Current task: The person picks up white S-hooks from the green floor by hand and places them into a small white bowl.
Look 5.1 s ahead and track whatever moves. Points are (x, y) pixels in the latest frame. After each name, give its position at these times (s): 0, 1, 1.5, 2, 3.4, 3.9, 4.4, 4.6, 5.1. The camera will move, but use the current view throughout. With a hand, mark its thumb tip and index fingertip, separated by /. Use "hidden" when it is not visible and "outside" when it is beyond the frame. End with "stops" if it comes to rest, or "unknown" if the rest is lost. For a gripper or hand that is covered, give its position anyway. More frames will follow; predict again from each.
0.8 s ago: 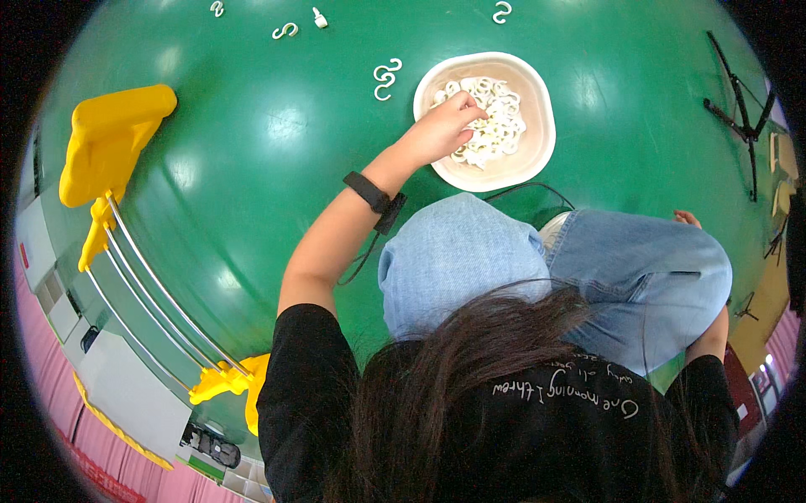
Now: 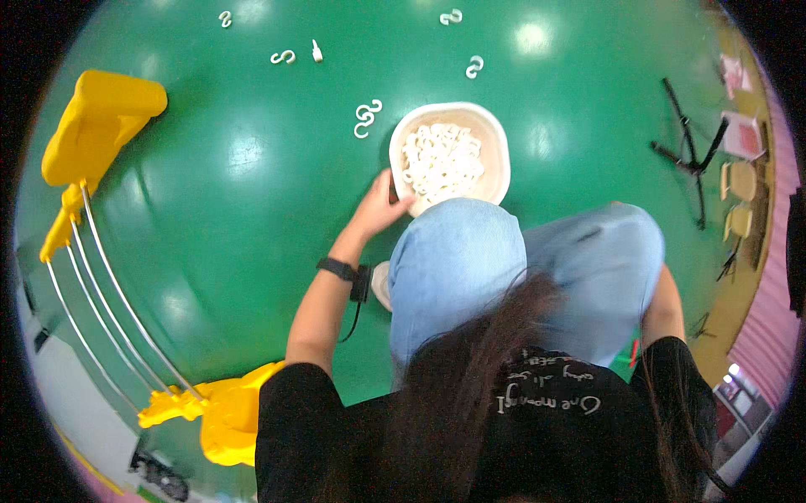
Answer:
small white bowl: (450, 158) (419, 173) (410, 160) (455, 97) stops
white S-hook: (475, 67) (483, 66) (541, 64) (536, 39) hidden hidden hidden hidden hidden
white S-hook: (316, 52) (316, 52) (316, 52) (316, 52) (316, 52) (337, 63) hidden hidden hidden
left hand: (416, 195)/(402, 170) (378, 220)/(373, 217) (353, 181)/(345, 172) (324, 98)/(326, 89) (388, 40)/(382, 33) (333, 61)/(334, 57) (455, 84)/(458, 85) (450, 62)/(452, 64) (452, 27)/(455, 18)
right hand: (617, 215)/(616, 210) (475, 77)/(465, 60) (525, 76)/(521, 66) (511, 53)/(506, 40) (553, 93)/(548, 91) (584, 152)/(581, 151) (561, 124)/(558, 122) (563, 130)/(559, 128) (591, 220)/(591, 222)

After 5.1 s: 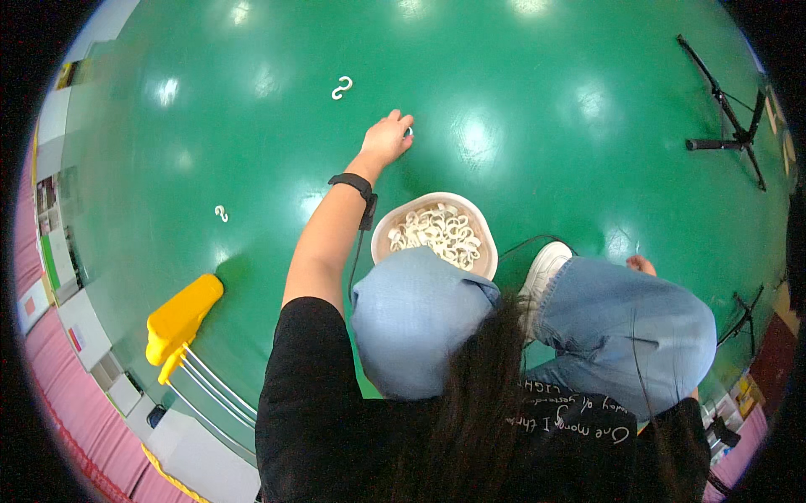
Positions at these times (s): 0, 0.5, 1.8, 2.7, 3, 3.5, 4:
small white bowl: (435, 241) (435, 241) (435, 241) (447, 240) (450, 229) (444, 203) (460, 208)
white S-hook: (222, 214) (222, 214) (304, 184) hidden hidden hidden hidden
left hand: (409, 136)/(407, 122) (346, 101)/(343, 90) (317, 190)/(312, 185) (401, 276)/(404, 264) (403, 277)/(404, 265) (360, 277)/(365, 271) (260, 287)/(264, 275)
right hand: (627, 264)/(629, 263) (624, 270)/(626, 269) (664, 270)/(666, 269) (500, 209)/(493, 194) (482, 211)/(471, 201) (485, 214)/(479, 203) (493, 245)/(492, 235)

